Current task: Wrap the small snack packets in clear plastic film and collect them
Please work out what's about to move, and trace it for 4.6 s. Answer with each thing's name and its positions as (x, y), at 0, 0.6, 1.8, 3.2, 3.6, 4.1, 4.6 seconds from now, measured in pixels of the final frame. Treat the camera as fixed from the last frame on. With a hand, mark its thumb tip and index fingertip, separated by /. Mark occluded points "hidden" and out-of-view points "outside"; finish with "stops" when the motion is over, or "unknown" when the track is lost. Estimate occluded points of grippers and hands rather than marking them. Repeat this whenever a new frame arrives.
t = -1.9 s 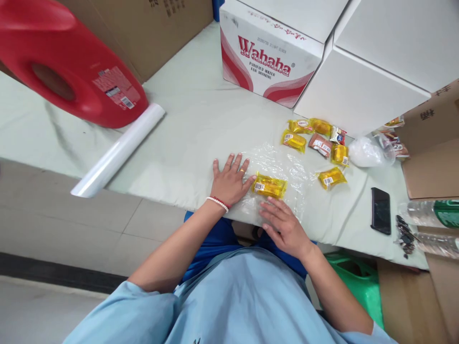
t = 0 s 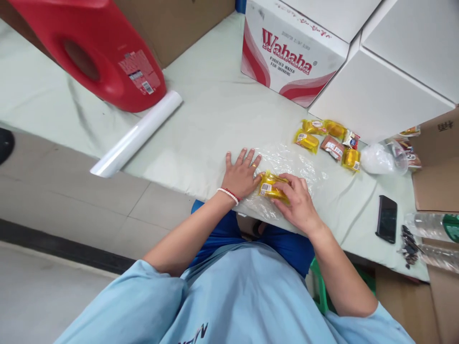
yellow snack packet: (273, 187) (274, 184) (276, 183) (336, 193) stops
brown snack packet: (332, 148) (332, 148) (332, 148) (332, 148) (332, 148) (329, 148) (303, 182)
left hand: (262, 173)/(261, 157) (261, 173)/(261, 157) (240, 203)/(238, 205) (242, 184)/(251, 170) (236, 182)/(247, 175) stops
right hand: (273, 197)/(271, 186) (280, 191)/(276, 180) (281, 190)/(276, 182) (328, 207)/(335, 194) (301, 229)/(297, 213) (330, 155)/(332, 145) (306, 189)/(306, 177)

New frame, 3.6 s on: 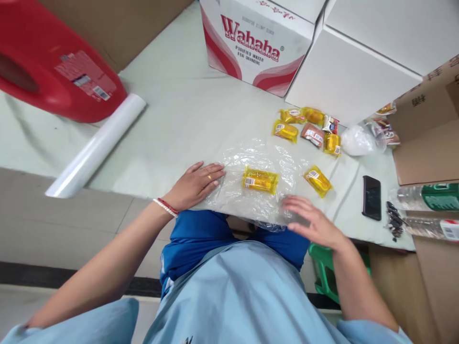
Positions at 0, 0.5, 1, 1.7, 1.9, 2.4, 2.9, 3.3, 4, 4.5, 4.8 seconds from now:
brown snack packet: (313, 135) (310, 135) (284, 174) (257, 180) (256, 181) (257, 181) (258, 180) (258, 180) (264, 179) stops
clear plastic film sheet: (260, 183) (260, 183) (260, 183) (260, 183) (260, 183) (260, 183) (254, 180) (255, 175) (266, 171) (268, 171) (270, 170)
left hand: (216, 183)/(228, 174) (218, 183)/(226, 174) (218, 183)/(227, 174) (217, 182)/(225, 174) (215, 183)/(222, 171) (224, 204)/(236, 195) (216, 206)/(221, 209) (220, 184)/(221, 188) (247, 187)/(256, 191) (257, 184)/(264, 182) (256, 183)/(260, 184)
right hand: (288, 221)/(282, 206) (312, 143)/(313, 132) (288, 180)/(287, 168) (261, 188)/(255, 176) (261, 189)/(255, 177) (266, 195)/(261, 186) (283, 220)/(275, 218) (290, 199)/(288, 200) (291, 183)/(291, 186) (294, 182)/(294, 187) (299, 171)/(297, 171)

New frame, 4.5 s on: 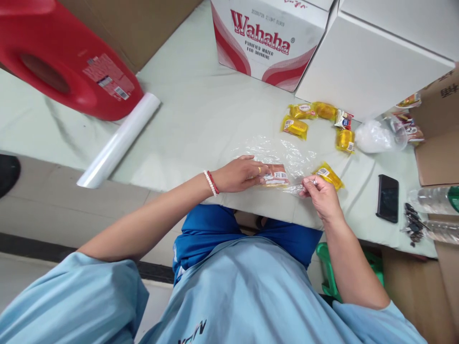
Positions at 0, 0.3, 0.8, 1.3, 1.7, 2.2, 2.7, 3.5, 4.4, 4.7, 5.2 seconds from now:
yellow snack packet: (273, 183) (273, 183) (265, 178) (256, 173) (260, 168) (256, 166) (256, 165) hidden (256, 169) stops
brown snack packet: (275, 175) (274, 175) (268, 177) (268, 176) (271, 174) (274, 176) (276, 175) (271, 171) (267, 173) stops
clear plastic film sheet: (276, 166) (278, 166) (273, 162) (268, 165) (264, 162) (274, 169) (274, 168) (270, 166) (262, 169) stops
left hand: (264, 180)/(272, 178) (264, 179)/(268, 180) (262, 180)/(262, 186) (235, 158)/(236, 161) (265, 188)/(276, 183) (267, 184)/(276, 180) (272, 184)/(275, 180) (271, 183)/(268, 191) (238, 157)/(236, 159) (237, 153)/(234, 151) (244, 157)/(246, 159)
right hand: (303, 178)/(302, 184) (308, 168)/(306, 167) (270, 179)/(266, 177) (271, 175)/(276, 179) (271, 174)/(278, 179) (290, 157)/(288, 158) (282, 153)/(286, 154) (274, 184)/(261, 175) (275, 188)/(257, 173) (270, 188)/(252, 177) (272, 188)/(254, 176)

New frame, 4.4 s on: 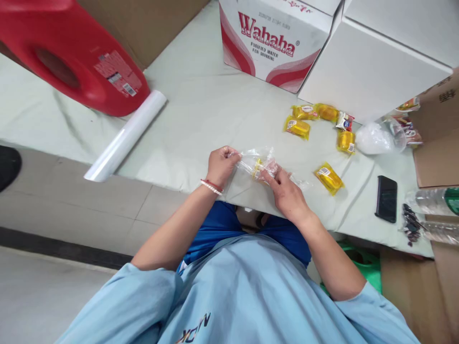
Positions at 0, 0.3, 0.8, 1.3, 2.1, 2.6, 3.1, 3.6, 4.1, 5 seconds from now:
clear plastic film sheet: (265, 167) (264, 168) (266, 169) (262, 167) (265, 170) (279, 176) (281, 177) (282, 177) (283, 177) (264, 170)
left hand: (241, 155)/(239, 157) (241, 151)/(238, 148) (248, 155)/(250, 157) (234, 122)/(232, 122) (242, 164)/(240, 161) (275, 168)/(271, 177) (270, 185)/(277, 172) (266, 182)/(277, 171) (271, 183)/(279, 173) (253, 172)/(254, 166)
right hand: (277, 187)/(260, 171) (272, 186)/(256, 175) (274, 186)/(257, 174) (276, 185)/(258, 172) (272, 187)/(257, 180) (271, 190)/(255, 183) (284, 216)/(274, 211) (299, 176)/(299, 173) (295, 179)/(299, 175) (273, 165)/(270, 168)

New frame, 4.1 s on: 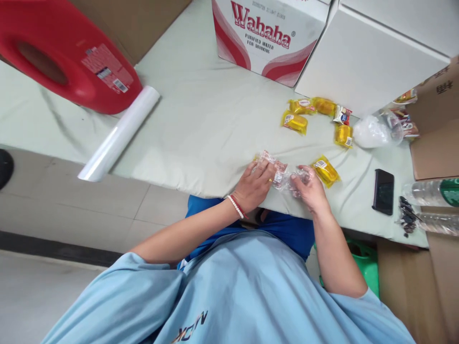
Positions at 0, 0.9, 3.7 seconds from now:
yellow snack packet: (257, 160) (255, 165) (407, 143)
brown snack packet: (274, 168) (262, 166) (408, 143)
clear plastic film sheet: (281, 173) (261, 166) (408, 143)
left hand: (269, 179)/(277, 169) (251, 168)/(252, 163) unknown
right hand: (292, 174)/(297, 170) (270, 161)/(268, 164) (408, 143)/(411, 144)

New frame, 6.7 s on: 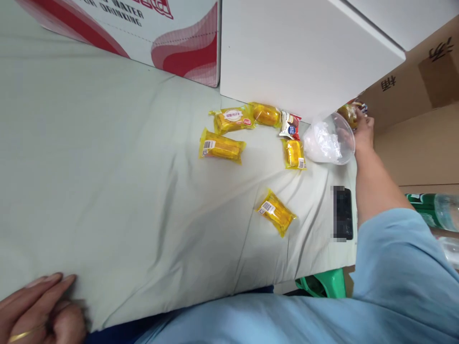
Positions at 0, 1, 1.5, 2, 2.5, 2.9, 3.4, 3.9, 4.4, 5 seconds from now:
clear plastic film sheet: hidden hidden (205, 201) (204, 197) (189, 201) (186, 213) (199, 189) (197, 202) (171, 180) (140, 170)

